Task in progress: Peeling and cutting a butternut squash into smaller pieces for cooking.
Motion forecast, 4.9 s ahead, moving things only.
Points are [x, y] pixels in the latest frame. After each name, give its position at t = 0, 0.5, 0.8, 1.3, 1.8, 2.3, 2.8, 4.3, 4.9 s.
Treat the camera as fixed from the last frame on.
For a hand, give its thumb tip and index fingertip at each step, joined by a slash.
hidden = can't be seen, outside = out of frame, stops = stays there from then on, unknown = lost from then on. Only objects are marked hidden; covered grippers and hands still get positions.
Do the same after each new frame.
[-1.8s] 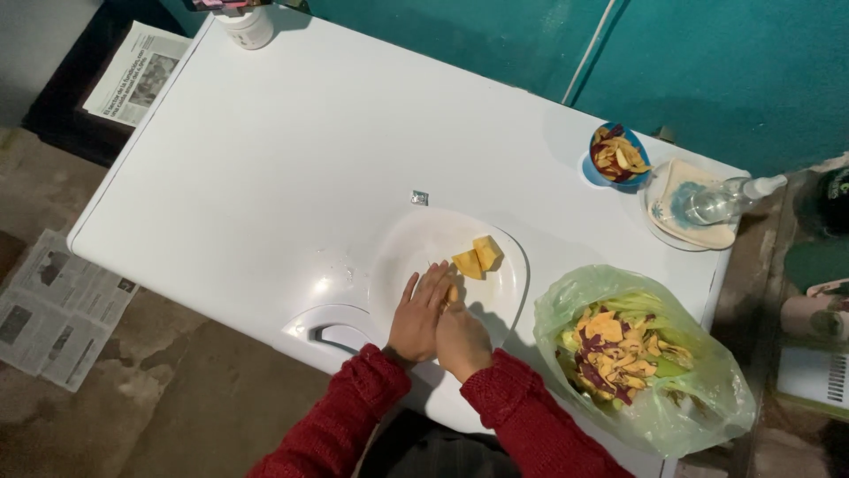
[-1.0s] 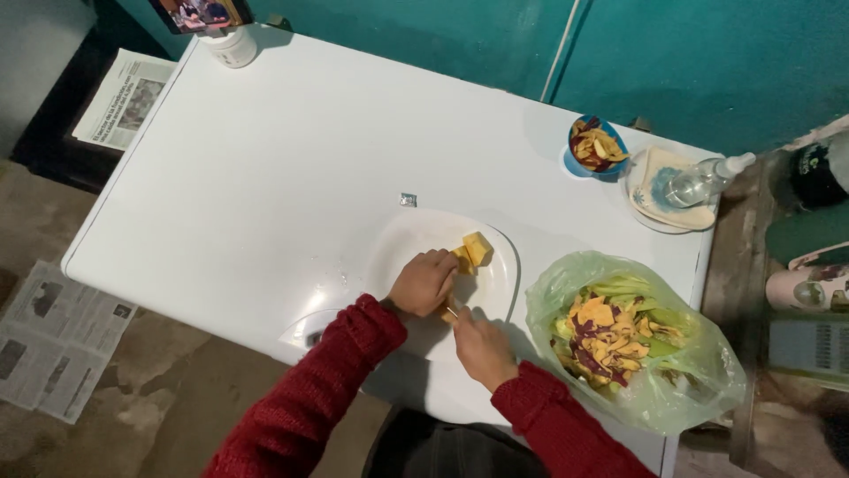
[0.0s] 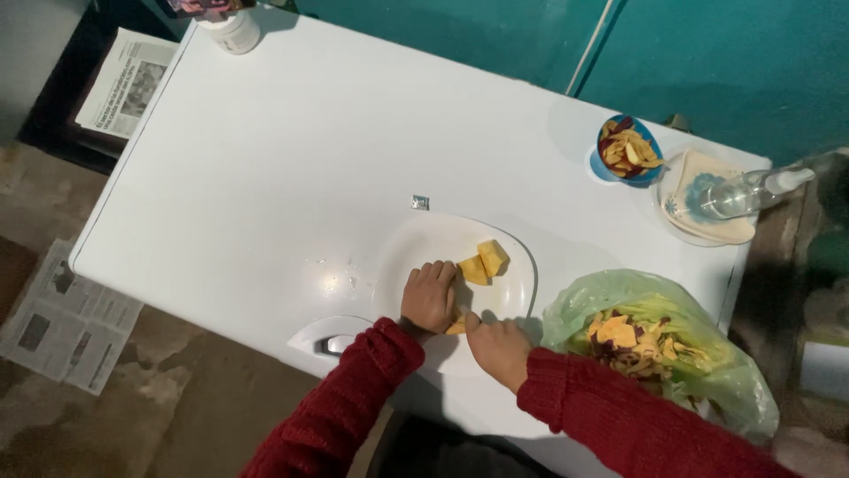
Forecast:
small black-handled knife: hidden hidden hidden hidden hidden hidden hidden [475, 334] [461, 299]
large peeled orange squash piece: [456, 324] [463, 332] hidden hidden hidden hidden hidden [452, 340] [411, 370]
left hand: [452, 290]/[454, 271] [457, 295]/[458, 273] [479, 309]/[477, 298] [483, 317]/[482, 306] [483, 322]/[484, 306] [486, 317]/[483, 309] [487, 323]/[489, 308] [482, 353]/[465, 325] [363, 351]/[417, 328]
right hand: [483, 333]/[483, 324] [490, 338]/[488, 328] [491, 342]/[492, 346] [491, 350]/[491, 352] [487, 348]/[489, 354] [486, 348]/[487, 354] [483, 349]/[483, 352] [492, 371]/[500, 369] [485, 359]/[481, 315]

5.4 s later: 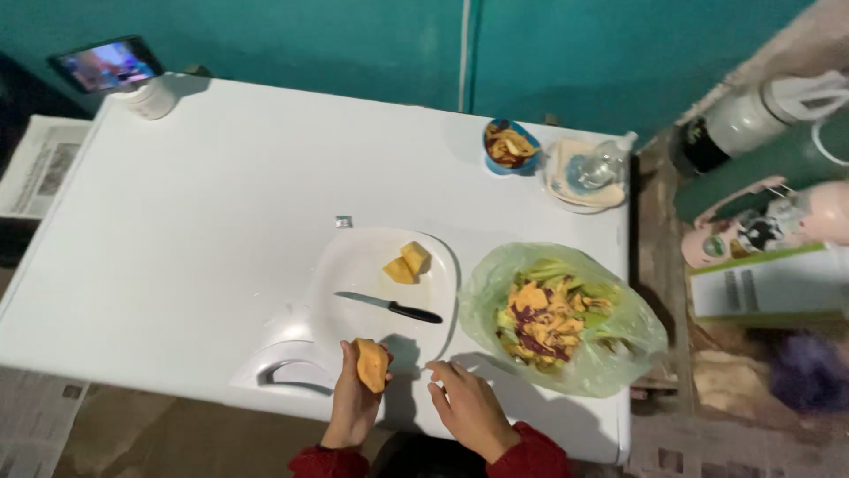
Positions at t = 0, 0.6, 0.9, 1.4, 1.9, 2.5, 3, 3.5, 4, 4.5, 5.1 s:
large peeled orange squash piece: [371, 364] [645, 409] outside outside outside outside outside outside outside outside outside
crumpled purple cloth: hidden [818, 365] [818, 365] [818, 365] outside outside stops
left hand: [341, 341]/[370, 337] [635, 383]/[634, 372] [817, 465]/[803, 455] outside outside outside outside outside outside outside outside
right hand: [431, 387]/[430, 367] outside outside outside outside outside outside outside outside outside outside

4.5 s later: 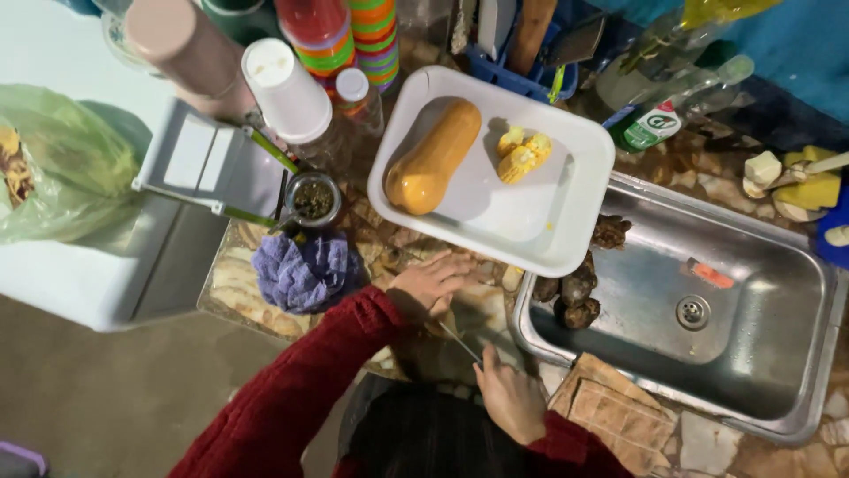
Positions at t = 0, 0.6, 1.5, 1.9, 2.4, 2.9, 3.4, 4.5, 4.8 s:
large black-handled chef's knife: [462, 344] [449, 335] [468, 328] [449, 316] [525, 331] [535, 353] stops
large peeled orange squash piece: [447, 320] [454, 314] [464, 304] [440, 323] [411, 305] [410, 315] [416, 295] [455, 264] [463, 277]
small peeled orange squash slice: hidden [468, 366] [468, 366] [468, 366] [468, 366] [468, 366] [464, 370] [567, 218] [567, 218]
left hand: [448, 300]/[477, 278] [449, 302]/[469, 273] [417, 310]/[402, 289] [409, 288]/[458, 290] [377, 283]/[418, 291] [371, 293]/[411, 290] [407, 295]/[413, 272] [434, 251]/[466, 233] [436, 277]/[450, 253]
right hand: [475, 370]/[491, 350] [480, 371]/[498, 352] [485, 359]/[501, 345] [483, 363]/[476, 387] [550, 380]/[569, 370] [488, 386]/[494, 355] [471, 373]/[461, 349] [573, 318]/[589, 308] [577, 410]/[606, 388]

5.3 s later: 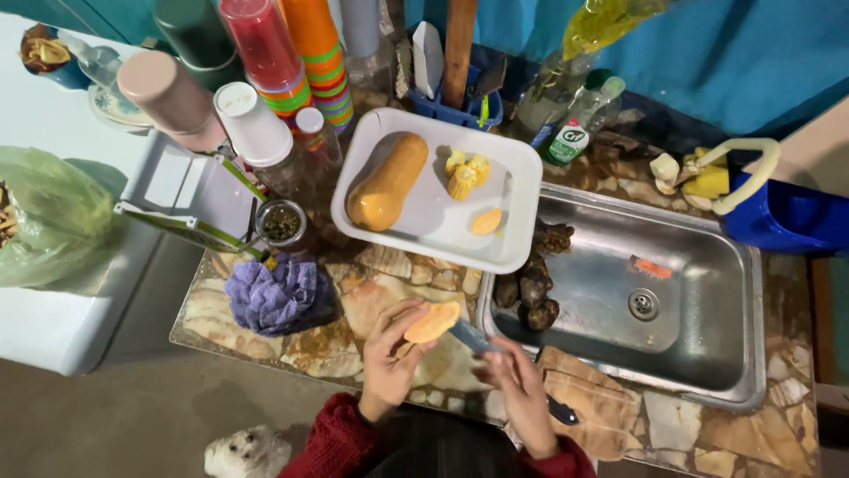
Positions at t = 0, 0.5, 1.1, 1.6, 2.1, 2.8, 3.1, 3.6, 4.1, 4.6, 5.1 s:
large black-handled chef's knife: [494, 356] [494, 356] [485, 351] [452, 358] [461, 343] [454, 336] [449, 322] [455, 338] [507, 317] [460, 334] [547, 324]
large peeled orange squash piece: [432, 323] [441, 364] [422, 346] [444, 344] [456, 349] [452, 341] [445, 335] [450, 341] [471, 360] [461, 346] [450, 334]
left hand: [432, 342]/[423, 307] [427, 346]/[443, 328] [406, 336]/[425, 348] [425, 336]/[439, 341] [449, 361]/[453, 342] [435, 330]/[450, 329] [431, 323]/[445, 330] [431, 328]/[449, 329] [448, 346]/[463, 346] [444, 329]/[464, 329] [431, 320]/[450, 319]
right hand: [493, 356]/[487, 343] [452, 352]/[449, 328] [515, 398]/[537, 382] [484, 429]/[511, 416] [481, 404]/[507, 397] [487, 403]/[515, 391] [480, 380]/[505, 374] [486, 407]/[514, 401] [514, 379]/[545, 372] [493, 404]/[523, 390] [555, 384]/[563, 388]

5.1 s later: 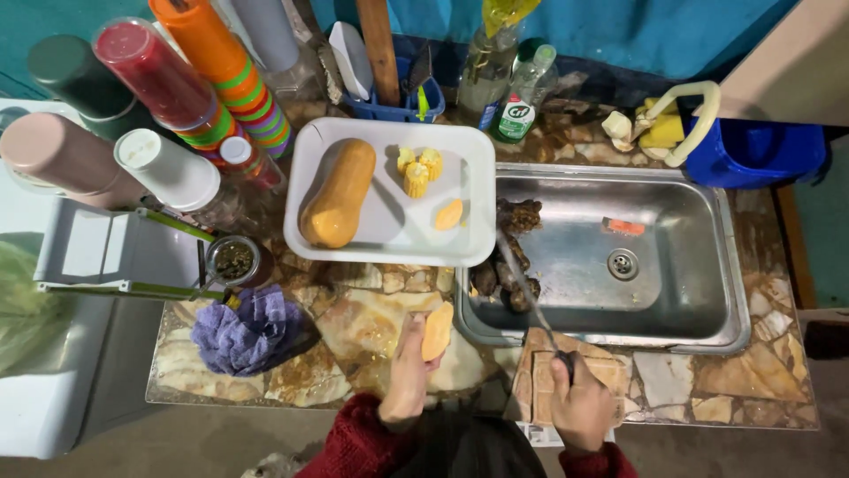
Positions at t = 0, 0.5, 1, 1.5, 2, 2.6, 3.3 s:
large black-handled chef's knife: [533, 303] [527, 298] [539, 296] [547, 293] [545, 293] [561, 321] [471, 348]
large peeled orange squash piece: [436, 331] [423, 308] [460, 206] [464, 208] [400, 192] [390, 193] [390, 193]
small peeled orange squash slice: [450, 214] [450, 214] [450, 214] [475, 199] [409, 189] stops
left hand: [416, 321]/[436, 316] [414, 305]/[422, 302] [468, 215]/[455, 195] [465, 220]/[458, 195] [413, 195]/[398, 191] [408, 283]/[406, 263] [324, 372]/[329, 365]
right hand: [549, 361]/[559, 363] [542, 350]/[538, 346] [546, 339]/[531, 358] [554, 336]/[540, 350] [553, 337]/[537, 354] [554, 352]/[560, 351] [501, 391]/[515, 368]

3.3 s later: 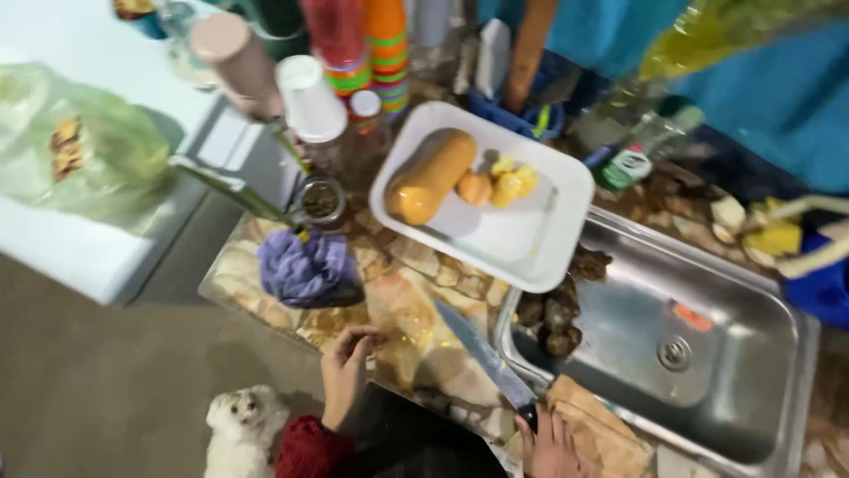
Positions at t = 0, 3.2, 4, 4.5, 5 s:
large black-handled chef's knife: [494, 365] [472, 357] [472, 357] [472, 357] [452, 378]
yellow peeled wedge chunk: hidden outside [373, 273] [436, 199] [410, 218]
yellow peeled blocky chunk: hidden outside [388, 268] [451, 221] [440, 236]
left hand: [366, 334]/[373, 329] outside [388, 287]/[383, 252] [443, 237]/[450, 198] [397, 289]/[389, 243]
right hand: [516, 417]/[538, 400] [255, 354]/[260, 340] [421, 450]/[424, 445] [443, 406]/[451, 400] [461, 393]/[472, 395]

